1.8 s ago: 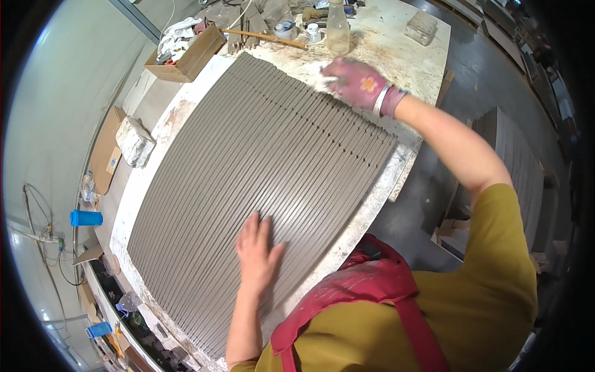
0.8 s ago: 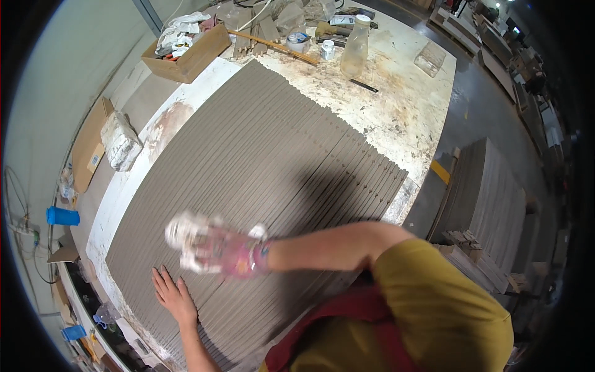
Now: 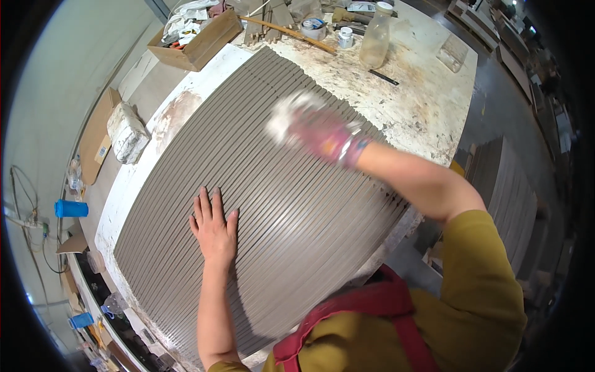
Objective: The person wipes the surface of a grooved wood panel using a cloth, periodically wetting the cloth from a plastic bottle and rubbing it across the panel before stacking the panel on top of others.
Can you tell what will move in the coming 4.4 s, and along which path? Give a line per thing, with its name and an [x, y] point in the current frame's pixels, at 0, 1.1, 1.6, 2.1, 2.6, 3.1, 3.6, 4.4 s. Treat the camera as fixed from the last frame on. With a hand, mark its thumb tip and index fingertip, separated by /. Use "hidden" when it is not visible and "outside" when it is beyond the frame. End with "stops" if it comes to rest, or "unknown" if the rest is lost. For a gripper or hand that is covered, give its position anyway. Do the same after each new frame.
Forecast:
white cloth: [290, 115] [329, 84] [416, 100] [427, 112] [426, 107] [419, 119] [430, 99] [365, 93]
clear plastic bottle with white cap: [376, 39] [376, 39] [376, 39] [371, 35] [370, 70] [376, 58] [404, 51] [392, 41]
left hand: [233, 214]/[214, 192] [234, 209]/[217, 189] [267, 127]/[248, 109] [383, 49]/[361, 28] [365, 75]/[388, 62] [374, 61]/[397, 57] [400, 69]/[398, 36] [196, 170]/[169, 156]
right hand: [296, 129]/[294, 127] [344, 92]/[336, 87] [430, 83]/[412, 82] [442, 106]/[431, 100] [434, 94]/[416, 88] [429, 102]/[416, 93] [432, 101]/[431, 91] [371, 111]/[359, 96]

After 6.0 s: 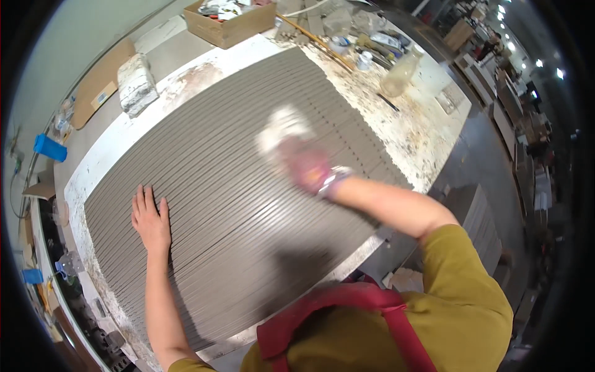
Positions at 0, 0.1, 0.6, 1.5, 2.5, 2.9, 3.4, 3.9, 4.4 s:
white cloth: [281, 135] [229, 177] [232, 161] [141, 210] [201, 117] [100, 248] [219, 97] [244, 76] [270, 68]
left hand: [162, 201]/[147, 189] [161, 204]/[146, 189] [117, 234]/[105, 225] [117, 224]/[108, 217] [79, 256]/[92, 235] [79, 257]/[91, 234] [95, 195]/[93, 188] [97, 200]/[93, 192] [137, 149]/[132, 149]
right hand: [286, 157]/[287, 152] [245, 189]/[244, 183] [241, 173]/[239, 166] [157, 229]/[150, 224] [213, 142]/[214, 128] [121, 267]/[110, 254] [219, 123]/[225, 110] [230, 103]/[234, 96] [262, 89]/[270, 79]

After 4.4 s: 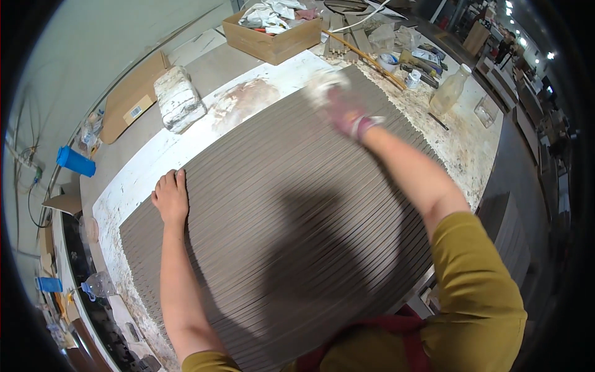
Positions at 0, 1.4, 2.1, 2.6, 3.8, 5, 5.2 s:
white cloth: [324, 87] [262, 128] [349, 61] [313, 80] [334, 70] [356, 77] [358, 70]
left hand: [180, 174]/[174, 173] [169, 187]/[163, 187] [235, 139]/[222, 136] [234, 139]/[221, 137] [232, 140]/[219, 138] [283, 116]/[263, 108] [287, 113]/[267, 105]
right hand: [318, 110]/[323, 99] [274, 149]/[267, 137] [338, 74]/[339, 76] [311, 87]/[311, 86] [334, 77]/[333, 77] [361, 86]/[362, 81] [362, 77]/[359, 68]

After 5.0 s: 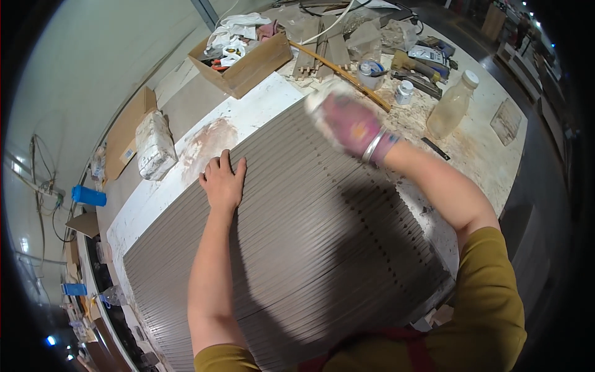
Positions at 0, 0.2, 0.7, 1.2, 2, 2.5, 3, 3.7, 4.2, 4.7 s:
white cloth: [322, 107] [332, 92] [301, 84] [307, 102] [357, 96] [316, 136] [370, 106] [315, 139] [357, 106] [321, 114]
left hand: [243, 163]/[225, 153] [245, 159]/[229, 150] [242, 163]/[224, 154] [245, 160]/[228, 151] [242, 160]/[224, 151] [245, 161]/[226, 152] [254, 151]/[235, 143] [242, 160]/[225, 151] [247, 157]/[230, 148] [142, 237]/[137, 232]
right hand: [327, 119]/[332, 111] [336, 101]/[335, 89] [295, 105]/[294, 96] [306, 106]/[307, 96] [362, 104]/[361, 100] [338, 151]/[329, 146] [367, 110]/[364, 101] [328, 166]/[319, 158] [364, 126]/[356, 117] [321, 144]/[325, 119]

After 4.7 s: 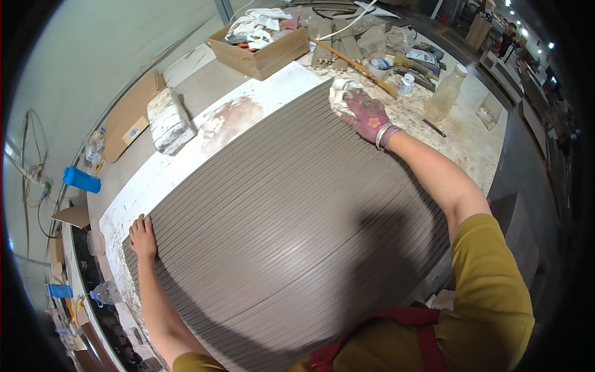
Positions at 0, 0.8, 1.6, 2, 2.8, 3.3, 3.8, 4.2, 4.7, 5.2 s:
white cloth: [343, 95] [348, 112] [342, 116] [333, 124] [333, 105] [302, 107] [123, 240] [152, 220] [362, 96] [403, 123]
left hand: [148, 220]/[141, 216] [240, 198]/[229, 175] [259, 196]/[249, 175] [257, 197]/[248, 176] [159, 204]/[158, 205] [130, 242]/[129, 239] [119, 248]/[130, 242] [124, 244]/[132, 236] [188, 301]/[169, 279] [290, 333]/[278, 318]
right hand: [344, 120]/[345, 100] [347, 137]/[350, 132] [348, 139]/[343, 133] [335, 143]/[336, 140] [330, 139]/[330, 118] [295, 131]/[297, 109] [133, 260]/[127, 248] [163, 237]/[152, 223] [355, 117]/[359, 104] [401, 132]/[396, 121]

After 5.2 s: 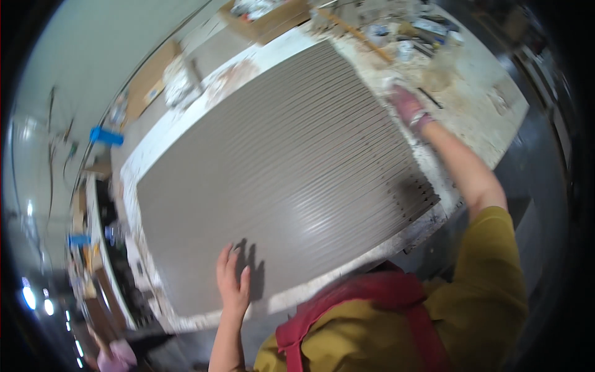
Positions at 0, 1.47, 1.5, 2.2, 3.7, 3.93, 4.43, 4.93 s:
white cloth: [395, 90] [417, 93] stops
grey grooved panel of wood slats: [274, 181] [266, 194] [265, 192] [296, 191] [329, 173] [331, 166] [319, 179] [312, 182]
left hand: [246, 269]/[237, 252] [288, 301]/[284, 303] [287, 305]/[283, 306] [260, 310]/[257, 305] [252, 272]/[239, 252] [252, 256]/[240, 235] [238, 257]/[225, 239] [237, 264]/[225, 245]
right hand: [389, 98]/[385, 87] [294, 91]/[306, 84] [294, 97]/[307, 89] [388, 140]/[405, 134] [447, 205]/[458, 206] [454, 203]/[460, 201] [456, 234]/[447, 223] [454, 239]/[442, 211]

